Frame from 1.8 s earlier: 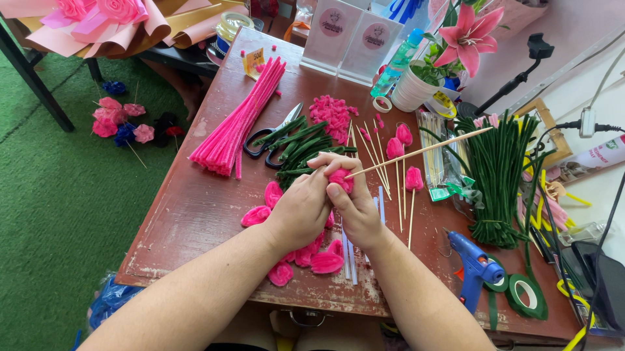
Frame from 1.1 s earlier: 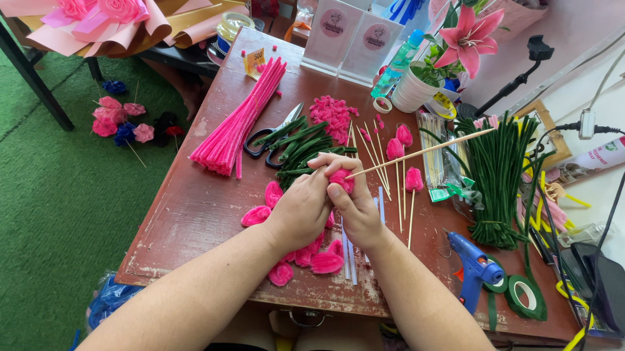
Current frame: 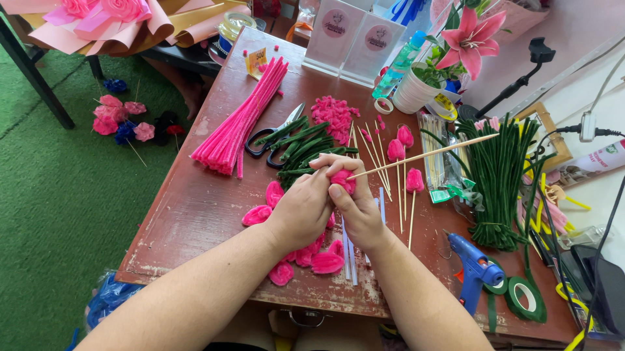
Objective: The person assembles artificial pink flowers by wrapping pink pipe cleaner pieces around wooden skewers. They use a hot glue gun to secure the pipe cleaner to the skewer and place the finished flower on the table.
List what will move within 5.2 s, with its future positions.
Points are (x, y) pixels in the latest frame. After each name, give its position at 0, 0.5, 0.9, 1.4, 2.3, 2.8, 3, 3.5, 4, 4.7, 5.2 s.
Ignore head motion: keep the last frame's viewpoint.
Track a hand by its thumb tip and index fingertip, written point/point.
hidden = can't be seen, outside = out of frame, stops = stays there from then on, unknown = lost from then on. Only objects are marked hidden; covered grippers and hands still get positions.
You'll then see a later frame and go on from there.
pink pipe cleaner tulip on a wooden skewer: (345, 180) (345, 180) (345, 180) (346, 174) (338, 171) (337, 169) (338, 170) (333, 153) (339, 166) (346, 176) (345, 181)
left hand: (337, 195)/(340, 183) (335, 194)/(339, 183) (336, 195)/(339, 185) (335, 193)/(338, 179) (340, 190)/(338, 169) (339, 190)/(337, 170) (341, 190)/(337, 170) (342, 172)/(336, 156) (345, 180)/(344, 160) (343, 197)/(343, 194) (337, 205)/(341, 207)
right hand: (334, 184)/(331, 174) (335, 184)/(331, 174) (336, 184)/(332, 174) (332, 184)/(330, 168) (338, 182)/(329, 150) (338, 179)/(326, 151) (338, 178)/(326, 152) (337, 160)/(327, 136) (343, 170)/(339, 154) (346, 168)/(323, 161) (349, 167)/(323, 168)

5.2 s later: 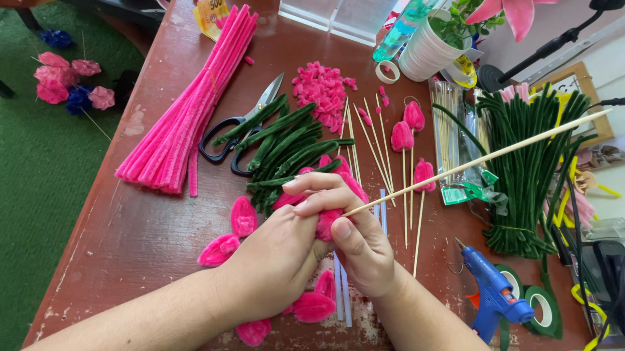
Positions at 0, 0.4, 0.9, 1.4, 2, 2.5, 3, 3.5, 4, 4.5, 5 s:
pink pipe cleaner tulip on a wooden skewer: (334, 220) (334, 221) (338, 222) (342, 230) (348, 231) (350, 221) (333, 209) (350, 178) (350, 183) stops
left hand: (324, 244)/(330, 243) (322, 246)/(324, 241) (329, 242)/(328, 234) (336, 241)/(336, 231) (328, 250)/(332, 243) (335, 234)/(345, 222) (327, 215)/(350, 200) (329, 201)/(328, 165) (328, 202)/(330, 173) (322, 197)/(320, 179) (323, 194)/(324, 173)
right hand: (340, 222)/(300, 214) (340, 223)/(300, 215) (333, 234)/(300, 198) (324, 237)/(292, 206) (323, 234)/(296, 196) (332, 253)/(314, 185) (329, 234)/(316, 196) (363, 195)/(353, 149) (364, 198)/(357, 158) (357, 196)/(345, 167) (353, 201)/(360, 175)

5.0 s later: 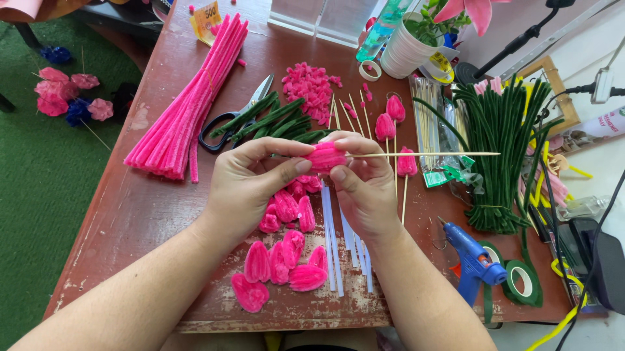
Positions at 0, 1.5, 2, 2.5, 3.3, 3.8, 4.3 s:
pink pipe cleaner tulip on a wooden skewer: (329, 157) (319, 160) (319, 166) (328, 163) (330, 163) (328, 161) (323, 164)
left hand: (310, 167)/(310, 149) (293, 151)/(301, 143) (297, 156)/(301, 148) (305, 160)/(306, 150) (306, 166)/(305, 153) (308, 168)/(304, 150) (303, 162)/(301, 150)
right hand: (335, 171)/(340, 148) (315, 183)/(333, 138) (313, 179)/(327, 147) (320, 176)/(339, 141) (323, 176)/(338, 146) (321, 176)/(337, 138) (319, 178)/(332, 143)

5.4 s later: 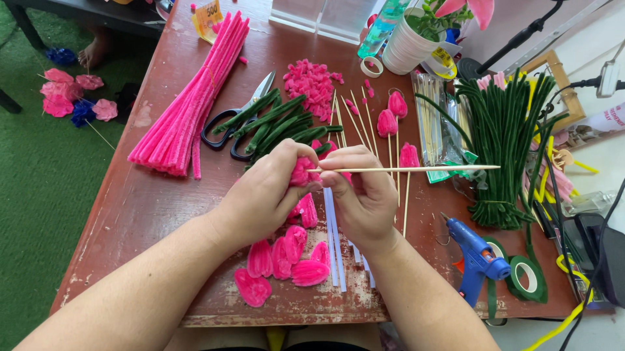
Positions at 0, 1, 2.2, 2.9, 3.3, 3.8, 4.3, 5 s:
pink pipe cleaner tulip on a wooden skewer: (305, 172) (306, 173) (286, 148) (288, 153) (294, 152) (298, 156) (286, 152) (305, 186)
left hand: (318, 182)/(318, 158) (320, 191)/(319, 159) (290, 143)/(305, 145) (293, 141)/(306, 144) (301, 152)/(308, 144) (306, 158)/(317, 150) (304, 162)/(297, 140) (318, 188)/(317, 171)
right hand: (325, 171)/(323, 163) (340, 169)/(330, 153) (301, 175)/(312, 170) (295, 173)/(296, 164) (299, 175)/(305, 159) (298, 176)/(307, 168) (326, 163)/(338, 134) (323, 209)/(329, 201)

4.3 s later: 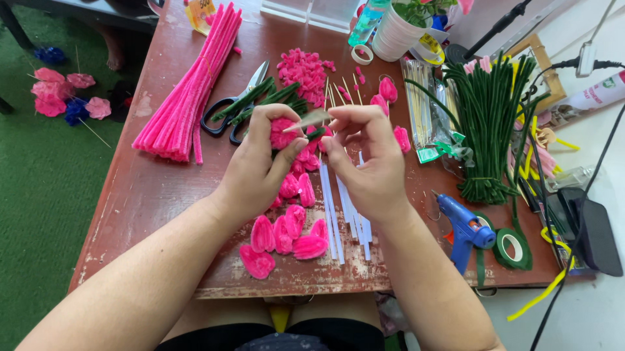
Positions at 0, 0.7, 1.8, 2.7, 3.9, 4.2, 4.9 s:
pink pipe cleaner tulip on a wooden skewer: (283, 133) (302, 161) (299, 142) (331, 189) (296, 133) (288, 130) (295, 136)
blue hot glue gun: (465, 227) (465, 227) (465, 227) (412, 251) (446, 227) stops
translucent hot glue stick: hidden hidden (365, 199) (365, 199) (365, 199) (361, 200) (457, 175)
left hand: (300, 141)/(293, 121) (314, 165)/(313, 149) (305, 157)/(320, 131) (334, 214)/(348, 181) (311, 150)/(304, 123) (301, 145)/(292, 116) (309, 153)/(302, 123)
right hand: (321, 140)/(331, 112) (320, 177)/(324, 171) (469, 260)/(502, 238) (383, 250)/(386, 253) (447, 250)/(469, 242) (363, 220)/(368, 208) (437, 215)/(440, 200)

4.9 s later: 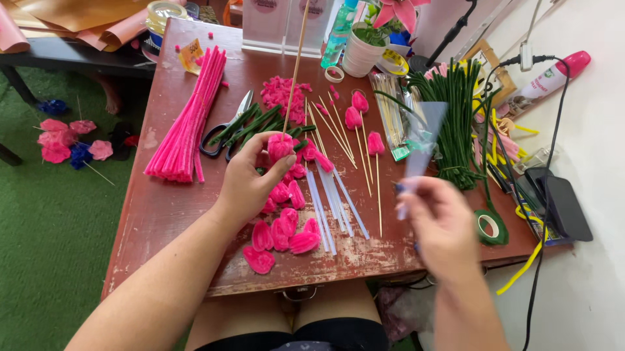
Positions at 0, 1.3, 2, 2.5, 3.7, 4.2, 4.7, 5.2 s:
pink pipe cleaner tulip on a wooden skewer: (281, 145) (292, 150) (313, 175) (314, 179) (321, 190) (322, 189) (321, 185) (318, 175)
blue hot glue gun: (422, 210) (422, 210) (382, 211) (374, 208) (390, 213) (394, 213) (393, 216) (404, 206)
translucent hot glue stick: (418, 161) (485, 248) (485, 269) (476, 258) (498, 249) (505, 249) (497, 267) (494, 273)
left hand: (294, 157)/(285, 134) (304, 166)/(298, 138) (320, 193)/(321, 164) (322, 197)/(324, 167) (318, 197)/(338, 174) (318, 196)/(337, 172) (322, 200)/(330, 170) (315, 187)/(325, 170)
right hand: (407, 197)/(409, 185) (423, 222)/(449, 200) (359, 221)/(355, 220) (357, 215)/(356, 222) (374, 216)/(379, 224) (379, 220)/(382, 232) (374, 223)/(374, 223) (386, 215)/(386, 209)

